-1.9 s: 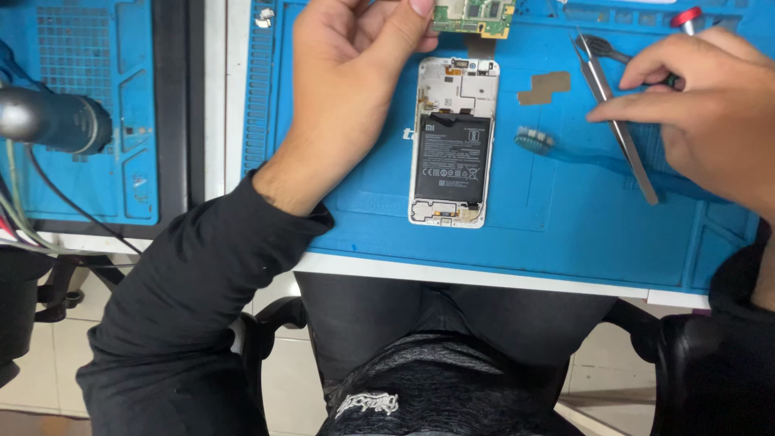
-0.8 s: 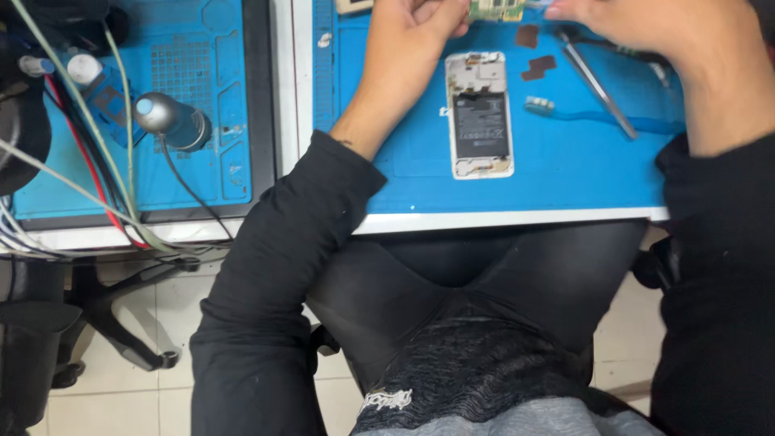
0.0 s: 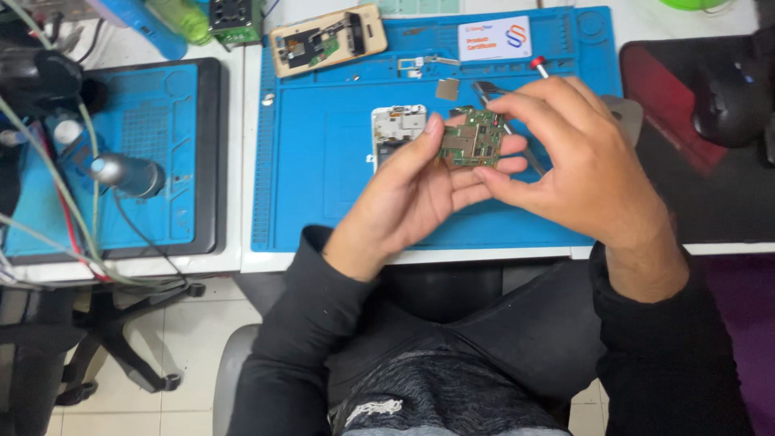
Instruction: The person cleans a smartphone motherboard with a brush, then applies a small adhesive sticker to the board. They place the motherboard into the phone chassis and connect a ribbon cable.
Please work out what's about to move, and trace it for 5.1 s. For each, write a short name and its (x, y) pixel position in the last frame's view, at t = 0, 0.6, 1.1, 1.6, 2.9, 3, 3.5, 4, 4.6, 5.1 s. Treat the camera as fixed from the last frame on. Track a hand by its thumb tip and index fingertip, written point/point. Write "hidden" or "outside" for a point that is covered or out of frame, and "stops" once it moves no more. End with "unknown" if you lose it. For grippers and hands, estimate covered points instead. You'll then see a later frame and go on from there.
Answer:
green smartphone motherboard: (472, 138) (445, 110) (441, 109) (445, 117) (429, 129) (429, 131) (445, 134) (453, 138) (455, 141) (458, 143)
black brush with green grip: (494, 91) (494, 91) (494, 91) (494, 91) (649, 20) (597, 91) (494, 136) (496, 140) (517, 117) (519, 112)
black computer mouse: (729, 107) (721, 89) (710, 112) hidden hidden hidden (670, 86) stops
left hand: (428, 113)/(491, 114) (396, 93)/(459, 72) (398, 92)/(455, 75) (399, 99)/(461, 84) (384, 112)/(433, 90) (385, 115)/(438, 89) (404, 125)/(453, 97) (411, 128)/(466, 101) (418, 132)/(468, 104) (422, 137)/(472, 107)
right hand: (482, 170)/(497, 103) (700, 120)/(702, 118) (691, 128)/(717, 93) unknown

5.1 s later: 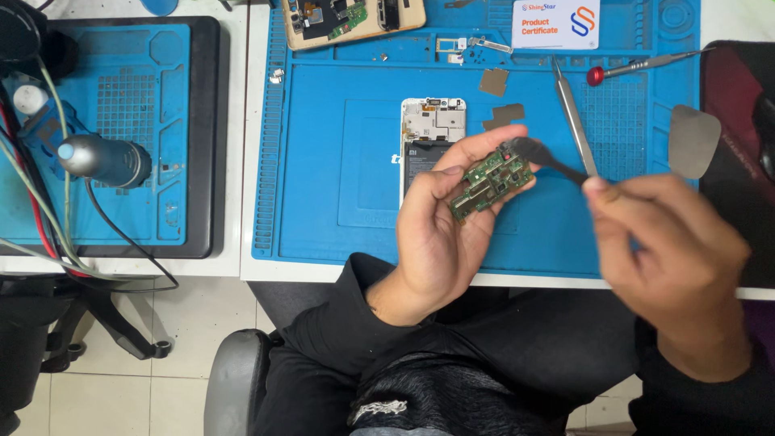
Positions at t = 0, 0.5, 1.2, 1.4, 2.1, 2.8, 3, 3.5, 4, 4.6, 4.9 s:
green smartphone motherboard: (492, 183) (482, 186) (482, 196) (463, 196) (461, 194) (455, 194) (459, 195) (464, 194) (463, 200) (457, 196) (450, 205)
black brush with green grip: (581, 180) (575, 200) (560, 234) (573, 233) (572, 217) (549, 224) (533, 239) (518, 244) (509, 262) (559, 225) (537, 237)
left hand: (450, 171)/(513, 141) (446, 175)/(503, 143) (432, 165)/(500, 151) (423, 168)/(490, 152) (428, 164)/(461, 159) (427, 165)/(456, 160) (426, 159)/(460, 159) (420, 150)/(467, 164) (429, 153)/(465, 167) (434, 159)/(457, 159) (434, 163)/(456, 165)
right hand: (581, 215)/(574, 197) (576, 214)/(576, 204) (580, 235)/(577, 220) (586, 241)/(575, 225) (564, 231)/(556, 223) (559, 233)/(559, 233) (559, 238)/(564, 239) (548, 245)/(551, 247) (541, 250)/(542, 249) (545, 241)/(545, 238) (537, 250)/(540, 250)

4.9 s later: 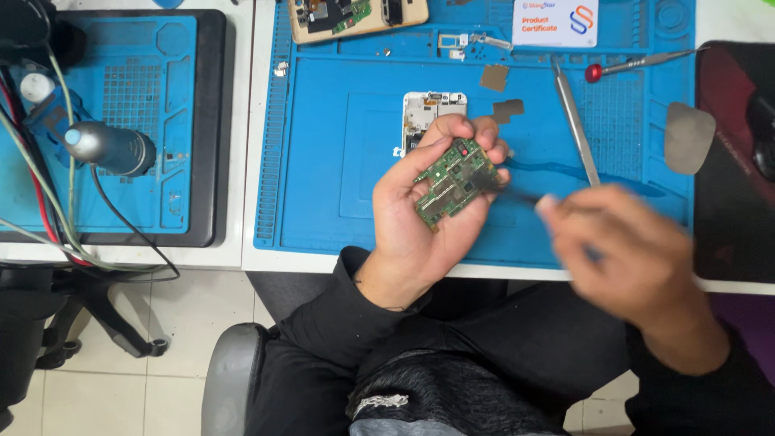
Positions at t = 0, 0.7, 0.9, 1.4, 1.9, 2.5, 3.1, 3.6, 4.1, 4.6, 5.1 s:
green smartphone motherboard: (455, 183) (458, 191) (462, 192) (464, 194) (465, 197) (466, 198) (466, 199) (466, 201) (462, 204) stops
black brush with green grip: (541, 202) (537, 214) (501, 243) (505, 239) (516, 233) (550, 206) (539, 212) (528, 224) (521, 227) stops
left hand: (440, 142)/(462, 144) (441, 153)/(463, 157) (442, 151)/(469, 159) (429, 139)/(469, 162) (435, 143)/(473, 165) (435, 145)/(475, 163) (436, 144)/(481, 167) (438, 147)/(480, 167) (433, 150)/(473, 164) stops
right hand: (538, 233)/(541, 231) (541, 226)/(546, 233) (541, 236)/(537, 228) (536, 235)/(531, 224) (552, 231)/(546, 223) (555, 225)/(562, 228) (551, 223)/(557, 227) (552, 230)/(545, 223) (546, 232)/(545, 228) (547, 232)/(542, 225) (546, 230)/(537, 218)

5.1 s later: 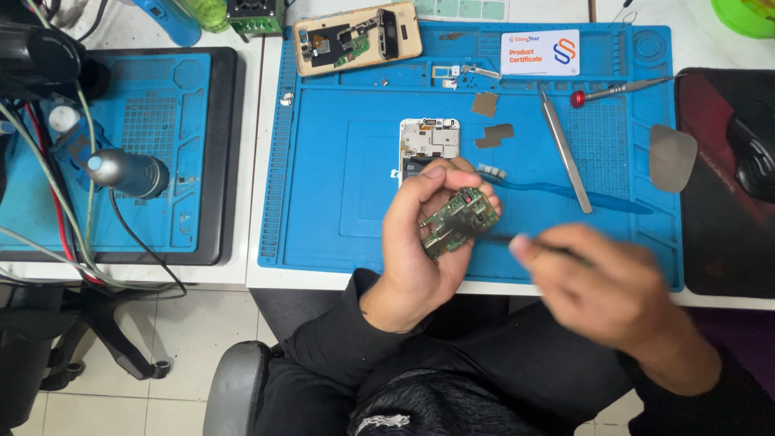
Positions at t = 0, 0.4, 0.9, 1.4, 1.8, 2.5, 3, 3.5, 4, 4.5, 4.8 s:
green smartphone motherboard: (458, 222) (462, 217) (468, 219) (461, 215) (445, 207) (440, 204) (444, 206) stops
black brush with green grip: (516, 241) (542, 220) (534, 228) (528, 237) (531, 236) (540, 225) (528, 234) (514, 247) (511, 251) (508, 256) (528, 235)
left hand: (431, 171)/(467, 183) (432, 168)/(471, 180) (441, 167)/(481, 180) (429, 166)/(468, 177) (411, 161)/(446, 168) (402, 159)/(435, 165) (404, 160)/(437, 163) (406, 159)/(440, 167) stops
right hand: (540, 244)/(530, 233) (555, 240)/(543, 226) (553, 242)/(543, 229) (554, 244)/(541, 233) (549, 254)/(539, 243) (543, 249)/(532, 236) (545, 247)/(536, 245) (546, 256)/(529, 244) (547, 254)/(533, 243) (542, 254)/(531, 246) (551, 252)/(533, 243)

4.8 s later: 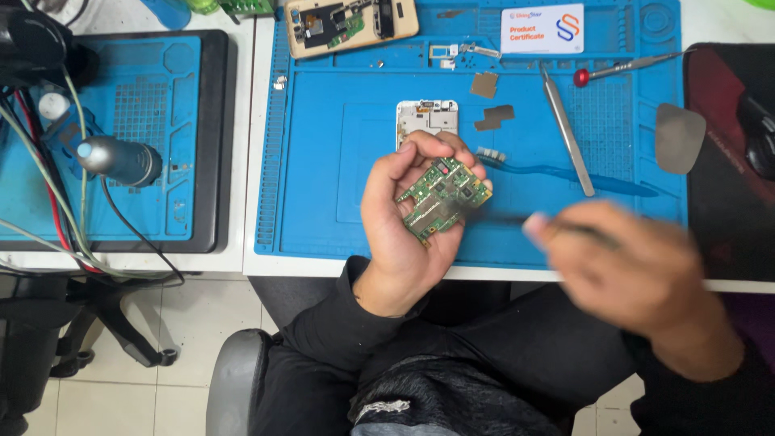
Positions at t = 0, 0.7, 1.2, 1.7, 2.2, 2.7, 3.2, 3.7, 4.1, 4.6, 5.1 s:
green smartphone motherboard: (444, 197) (455, 202) (459, 210) (464, 213) (469, 213) (469, 213) (462, 209) (466, 211) (456, 208) (449, 203) (440, 200)
black brush with green grip: (529, 223) (536, 228) (534, 224) (537, 226) (537, 226) (527, 232) (514, 237) (507, 243) (552, 199) stops
left hand: (403, 149)/(438, 159) (411, 148)/(455, 171) (420, 151)/(464, 180) (429, 154)/(481, 182) (431, 154)/(481, 185) (431, 154)/(481, 185) (421, 151)/(469, 180) (427, 151)/(478, 181) (416, 153)/(464, 178) (403, 151)/(445, 173) (388, 152)/(431, 173)
right hand: (553, 240)/(535, 231) (562, 238)/(550, 228) (559, 238)/(544, 228) (555, 241)/(544, 232) (561, 240)/(543, 229) (557, 237)/(545, 226) (551, 240)/(540, 227) (540, 242)/(530, 227) (553, 235)/(538, 219) stops

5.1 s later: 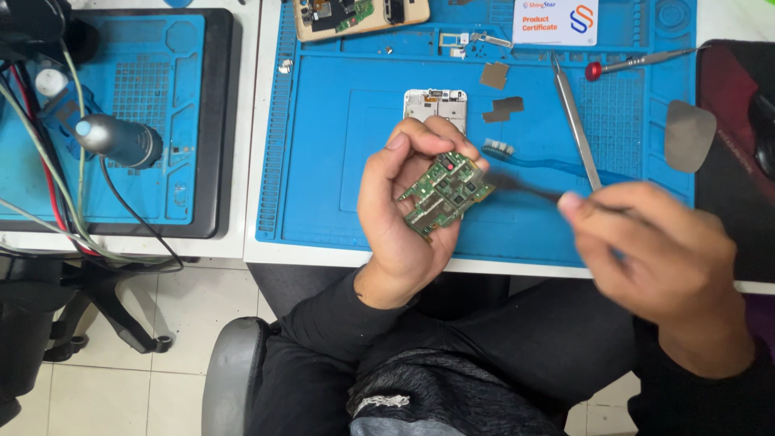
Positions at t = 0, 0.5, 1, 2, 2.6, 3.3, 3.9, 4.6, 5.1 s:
green smartphone motherboard: (446, 193) (448, 194) (447, 195) (432, 186) (424, 181) stops
black brush with green grip: (563, 199) (538, 220) (515, 240) (678, 159) (480, 230) (525, 194) (503, 213) (527, 203) (570, 186)
left hand: (395, 142)/(438, 165) (396, 140)/(438, 163) (397, 138)/(438, 161) (380, 132)/(423, 149) (376, 128)/(413, 136) (376, 130)/(413, 137) (379, 132)/(415, 141) stops
right hand: (559, 230)/(548, 215) (554, 233)/(547, 228) (549, 236)/(538, 223) (658, 181)/(666, 158) (494, 232)/(497, 223) (510, 213)/(519, 213) (503, 221)/(514, 222) (516, 219)/(521, 220) (578, 199)/(585, 186)

